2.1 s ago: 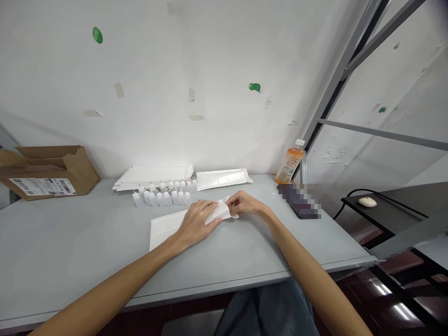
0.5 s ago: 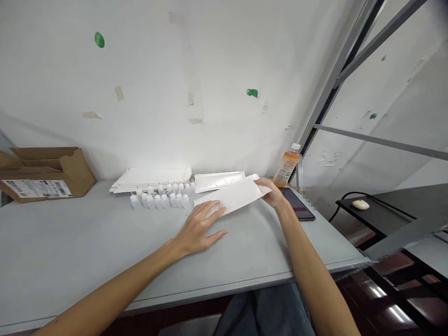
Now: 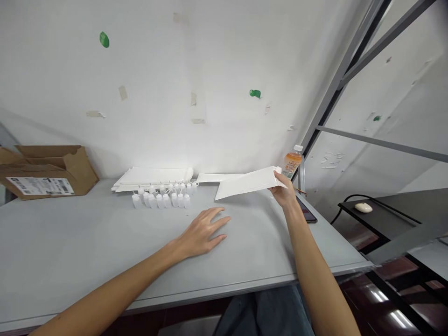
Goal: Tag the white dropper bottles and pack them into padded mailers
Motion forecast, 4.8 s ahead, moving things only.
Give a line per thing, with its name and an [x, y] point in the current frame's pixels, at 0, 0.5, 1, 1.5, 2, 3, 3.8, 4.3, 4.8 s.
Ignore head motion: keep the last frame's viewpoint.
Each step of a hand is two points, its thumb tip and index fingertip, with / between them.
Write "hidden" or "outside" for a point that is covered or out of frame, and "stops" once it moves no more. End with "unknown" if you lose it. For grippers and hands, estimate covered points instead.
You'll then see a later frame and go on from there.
white padded mailer: [248, 183] [244, 185] [245, 173] [242, 162] [234, 151] [246, 154] [231, 183] [225, 174] [225, 174]
right hand: [273, 172]/[272, 175] [266, 173]/[268, 176] [268, 160]/[267, 162] [265, 144]/[266, 148] [257, 143]/[259, 144] [273, 153]/[275, 150] [254, 174]/[255, 176] [253, 171]/[258, 174] unknown

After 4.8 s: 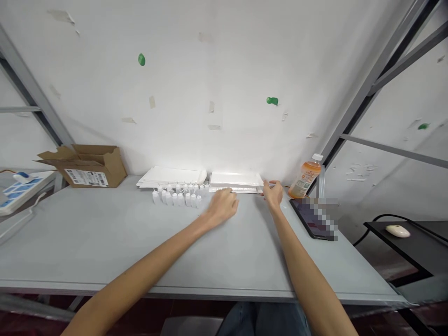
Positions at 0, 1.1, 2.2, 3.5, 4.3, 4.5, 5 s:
white padded mailer: [174, 175] [176, 174] [253, 210] [198, 236] [195, 229] [194, 229] [181, 236]
white dropper bottle: [199, 201] [199, 201] hidden [200, 199] [237, 214] hidden hidden
left hand: [236, 198]/[233, 195] [167, 180]/[169, 175] [217, 206]/[220, 209] [217, 242]/[218, 232] [214, 214]/[218, 219] [212, 213]/[216, 217] [203, 218]/[204, 225]

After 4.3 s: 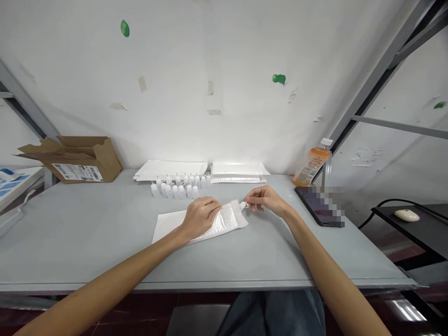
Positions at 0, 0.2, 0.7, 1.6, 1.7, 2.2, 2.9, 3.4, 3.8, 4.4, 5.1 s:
white padded mailer: [199, 222] [197, 222] [185, 230] [187, 223] [188, 223] [182, 215] [190, 217] [225, 213] [250, 161] [240, 165] [240, 165]
white dropper bottle: [195, 191] [195, 191] [195, 191] [231, 186] [237, 193] hidden hidden hidden hidden hidden hidden
left hand: [218, 206]/[222, 211] [216, 205]/[221, 209] [206, 211]/[208, 218] [205, 202]/[208, 209] [206, 201]/[210, 207] [206, 197]/[210, 202] [204, 192]/[209, 195] [205, 190]/[205, 188] [177, 167]/[181, 175] [148, 169]/[155, 164] [148, 159]/[148, 158]
right hand: [246, 200]/[246, 204] [236, 211]/[235, 212] [235, 185]/[234, 188] [240, 178]/[240, 182] [246, 183]/[247, 187] [221, 209]/[216, 210] [234, 188]/[237, 197] [258, 178]/[256, 181] [279, 161]/[280, 161] [264, 171]/[265, 172] [263, 177]/[260, 178]

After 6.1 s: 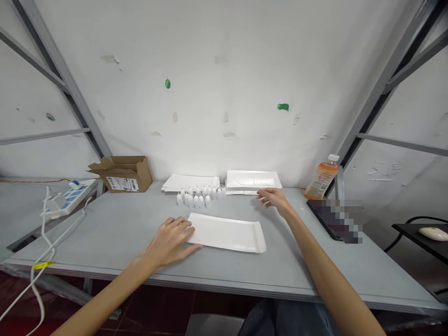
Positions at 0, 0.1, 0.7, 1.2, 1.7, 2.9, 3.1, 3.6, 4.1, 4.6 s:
white padded mailer: [225, 233] [225, 234] [214, 234] [211, 233] [212, 228] [209, 228] stops
white dropper bottle: [208, 201] [208, 201] [201, 203] [240, 202] [262, 207] [283, 213] [283, 213] [283, 213] [283, 211] [268, 206]
white dropper bottle: [202, 201] [202, 201] [195, 201] [236, 197] [259, 200] [274, 194] [258, 203] hidden hidden hidden
left hand: [200, 241]/[195, 233] [207, 245]/[204, 229] [212, 246]/[216, 228] [227, 237]/[225, 225] [236, 222]/[234, 228] [239, 216]/[239, 222] [238, 214]/[239, 221] [238, 213]/[240, 217] stops
right hand: [258, 191]/[258, 194] [246, 189]/[246, 193] [203, 196]/[200, 198] [243, 192]/[243, 195] [265, 200]/[267, 200] [282, 193]/[283, 197] [270, 200]/[270, 204] [247, 221]/[243, 225] [274, 207]/[281, 210] [269, 198]/[269, 201]

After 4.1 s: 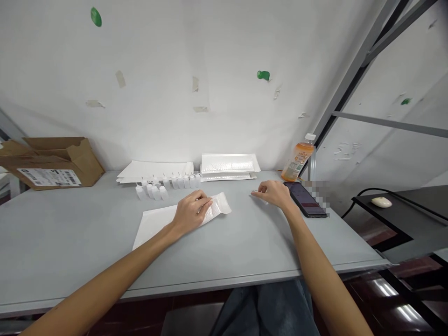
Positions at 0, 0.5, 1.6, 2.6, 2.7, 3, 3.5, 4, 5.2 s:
white padded mailer: [180, 219] [179, 220] [178, 220] [178, 220] [178, 220] [178, 220] [184, 214] [233, 190] [230, 186]
white dropper bottle: [261, 195] [246, 192] [222, 205] hidden hidden hidden hidden hidden hidden
left hand: [209, 200]/[212, 205] [209, 202]/[212, 205] [209, 200]/[212, 204] [212, 203]/[215, 205] [211, 202]/[215, 205] [210, 199]/[214, 203] [208, 196]/[213, 195] [214, 212]/[220, 207] [138, 176]/[146, 167]
right hand: [253, 191]/[259, 193] [246, 182]/[247, 185] [224, 203]/[223, 204] [222, 213]/[214, 211] [221, 213]/[213, 211] [221, 210]/[216, 209] [225, 198]/[231, 207] unknown

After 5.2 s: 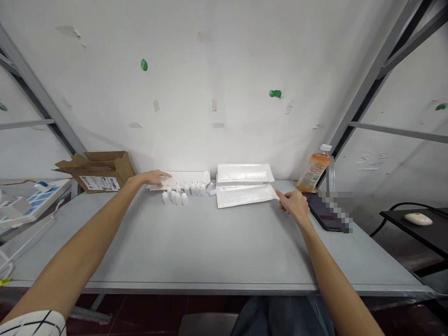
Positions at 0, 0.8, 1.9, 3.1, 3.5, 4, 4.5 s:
white padded mailer: [180, 177] [176, 162] [197, 231] [200, 228] [200, 227] [200, 225] [197, 224]
white dropper bottle: [211, 190] [211, 190] [229, 182] [233, 212] [234, 210] hidden hidden
left hand: [164, 183]/[170, 175] [163, 159]/[163, 160] [189, 250]/[185, 240] [224, 222]/[225, 225] [222, 214]/[224, 218] [221, 210]/[225, 214] [220, 211]/[224, 213]
right hand: [277, 192]/[280, 205] [270, 184]/[269, 192] [234, 187]/[233, 186] [241, 216]/[241, 220] [240, 214]/[243, 214] [238, 220]/[231, 215] [235, 219]/[229, 217]

